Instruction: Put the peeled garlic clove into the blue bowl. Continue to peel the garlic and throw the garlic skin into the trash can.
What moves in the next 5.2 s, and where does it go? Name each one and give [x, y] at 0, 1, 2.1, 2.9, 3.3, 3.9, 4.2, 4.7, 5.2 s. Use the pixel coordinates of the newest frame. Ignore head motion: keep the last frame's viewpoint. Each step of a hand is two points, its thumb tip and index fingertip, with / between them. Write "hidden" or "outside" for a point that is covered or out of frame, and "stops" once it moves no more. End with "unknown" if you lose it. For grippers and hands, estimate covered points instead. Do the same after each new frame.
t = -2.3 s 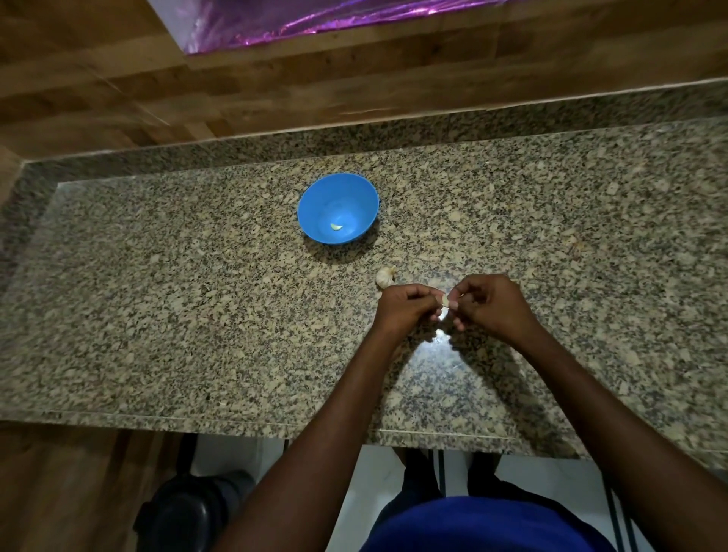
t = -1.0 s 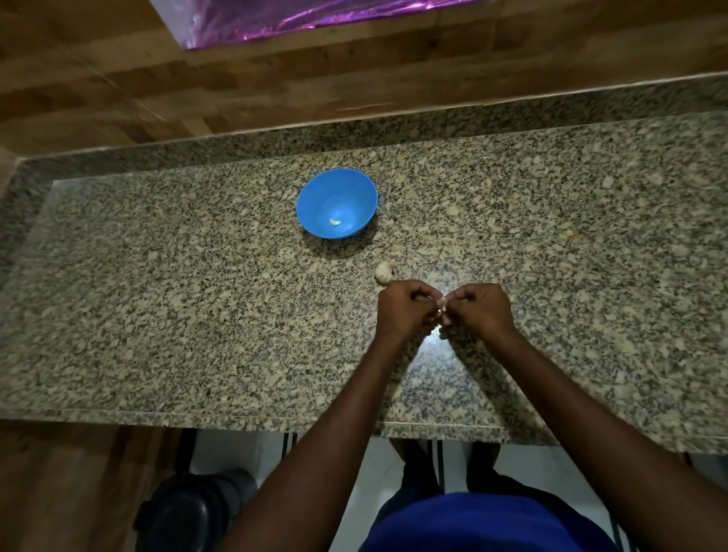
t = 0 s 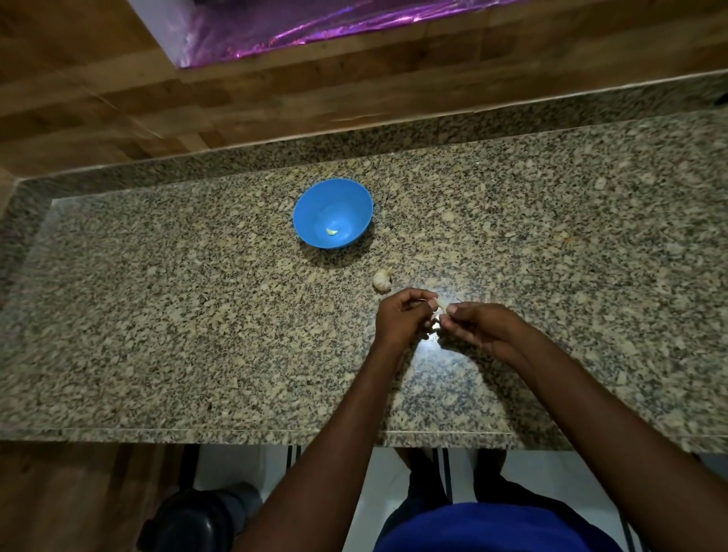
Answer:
garlic clove: [440, 306] [332, 237] stops
garlic skin scraps: hidden [487, 318] [133, 545] outside hidden hidden hidden hidden hidden
left hand: [435, 306]/[435, 303] [450, 344]/[455, 342] [122, 547]/[116, 544] outside outside outside outside [235, 418]/[247, 417] [412, 329]/[406, 309]
right hand: [447, 314]/[446, 314] [489, 317]/[489, 319] [136, 531]/[132, 550] outside [166, 542]/[174, 534] outside outside [298, 393]/[291, 405] [445, 309]/[453, 309]

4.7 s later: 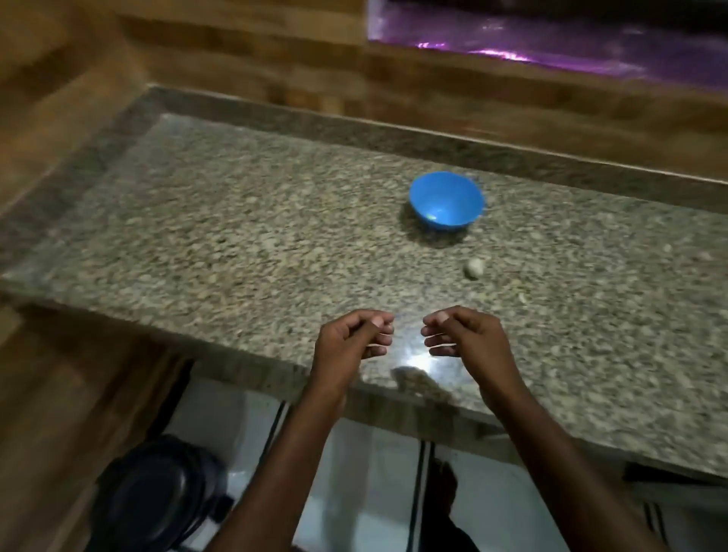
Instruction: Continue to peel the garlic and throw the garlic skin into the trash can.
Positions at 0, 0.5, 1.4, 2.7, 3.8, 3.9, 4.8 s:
left hand: [379, 321]/[392, 322] [510, 311]/[505, 295] [444, 277]/[451, 265] [483, 277]/[484, 257] [463, 284]/[471, 275] [481, 294]/[490, 287] [505, 314]/[500, 284]
right hand: [440, 317]/[428, 327] [540, 305]/[547, 306] [483, 206]/[487, 208] [510, 290]/[508, 287] [505, 287]/[510, 283] [516, 292]/[517, 289] [520, 292]/[527, 290]

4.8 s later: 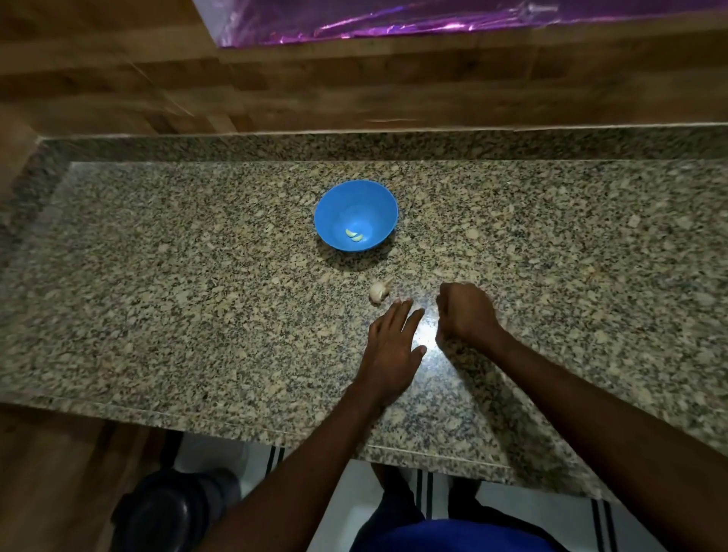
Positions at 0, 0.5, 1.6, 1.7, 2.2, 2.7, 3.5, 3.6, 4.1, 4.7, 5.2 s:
left hand: [425, 343]/[419, 307] [424, 343]/[419, 306] [455, 312]/[453, 313] [455, 311]/[456, 312] [449, 310]/[450, 311] [445, 317]/[442, 326] [449, 311]/[454, 308] [450, 312]/[455, 307] [459, 310]/[456, 307] [455, 309]/[456, 302] [448, 312]/[453, 312]
right hand: [442, 313]/[448, 311] [455, 318]/[456, 314] [456, 309]/[459, 325] [460, 306]/[465, 327] [458, 308]/[464, 324] [462, 309]/[460, 313] [467, 308]/[465, 312] [467, 312]/[462, 309] [463, 307]/[465, 310] [467, 309]/[468, 309] [461, 317]/[464, 314]

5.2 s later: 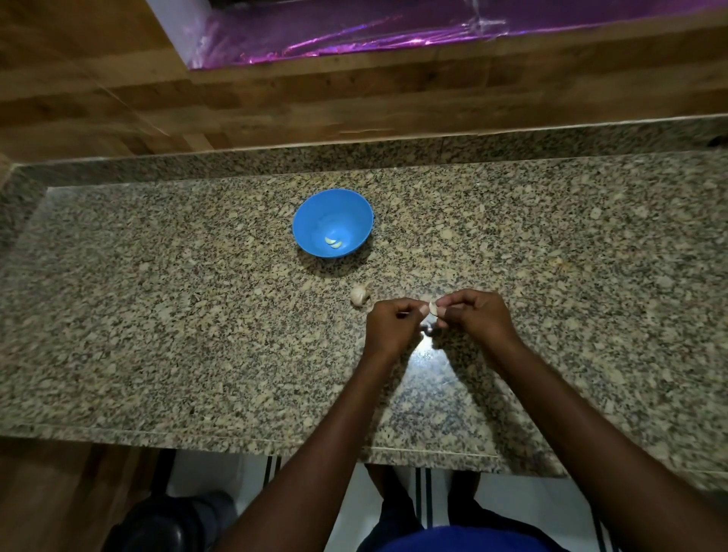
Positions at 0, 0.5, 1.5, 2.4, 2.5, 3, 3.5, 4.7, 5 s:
left hand: [425, 310]/[430, 309] [428, 311]/[431, 303] [432, 318]/[434, 306] [430, 308]/[432, 302] [429, 308]/[433, 302] [438, 305]/[439, 296] [436, 304]/[440, 295] [441, 307]/[443, 298] [436, 313]/[442, 302]
right hand: [438, 313]/[441, 310] [442, 314]/[440, 311] [443, 311]/[445, 321] stops

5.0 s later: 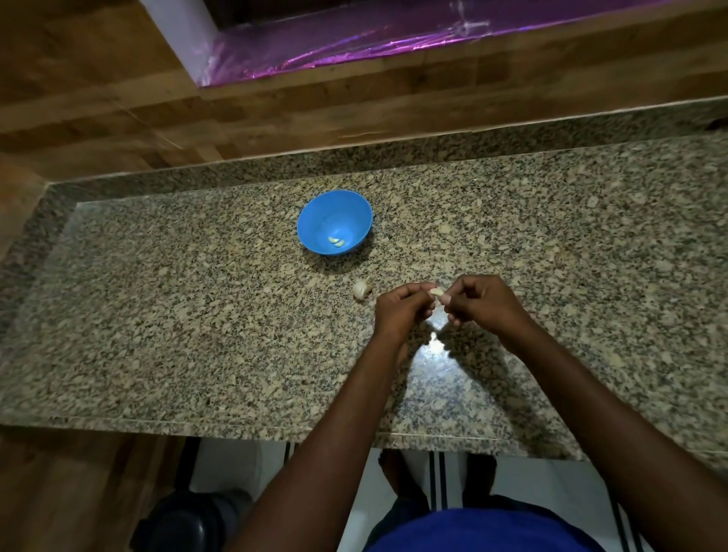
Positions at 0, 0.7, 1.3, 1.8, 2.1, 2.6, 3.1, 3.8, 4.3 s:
garlic clove: [437, 293] [438, 295] [436, 298] [432, 299] [441, 297] [445, 306] [444, 295] [443, 281] [443, 281]
left hand: [432, 302]/[437, 290] [430, 290]/[434, 294] [428, 302]/[430, 302] [432, 300]/[431, 307] [433, 300]/[435, 303] [436, 302]/[436, 307] [408, 306]/[420, 298] [429, 314]/[429, 305] [415, 340]/[420, 343]
right hand: [443, 299]/[448, 304] [442, 295]/[443, 312] [448, 306]/[440, 312] [448, 300]/[448, 297] [445, 299]/[447, 301] [455, 307]/[449, 304] [445, 278]/[441, 278] [462, 320]/[463, 309] [466, 322]/[455, 315]

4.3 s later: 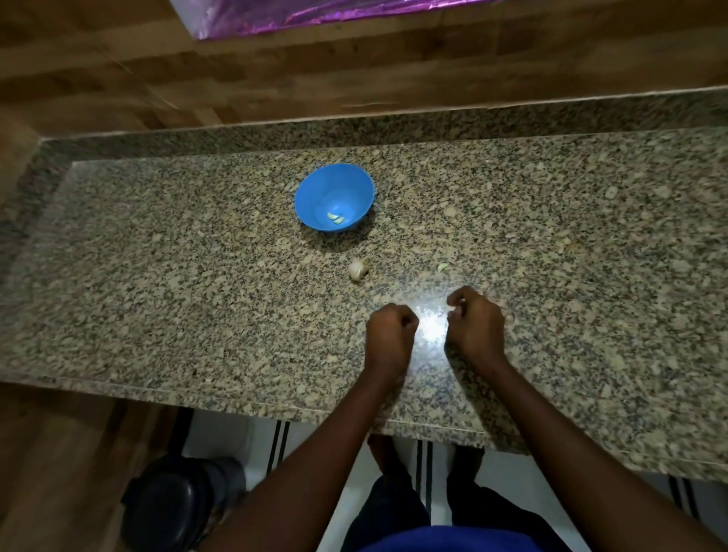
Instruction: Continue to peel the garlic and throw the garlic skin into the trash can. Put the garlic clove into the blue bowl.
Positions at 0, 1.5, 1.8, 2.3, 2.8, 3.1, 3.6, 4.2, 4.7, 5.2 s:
garlic skin scraps: hidden outside outside [118, 551] hidden hidden hidden hidden hidden hidden
left hand: [408, 326]/[413, 330] outside outside outside [139, 530]/[148, 527] [82, 546]/[87, 538] [19, 519]/[19, 517] [384, 337]/[386, 322] [378, 314]/[383, 303] [327, 279]/[330, 259]
right hand: [463, 312]/[451, 303] outside outside [135, 533]/[137, 534] [165, 508]/[173, 504] [112, 523]/[116, 527] [61, 495]/[55, 499] [429, 325]/[423, 327] [439, 268]/[444, 264] [334, 200]/[334, 193]

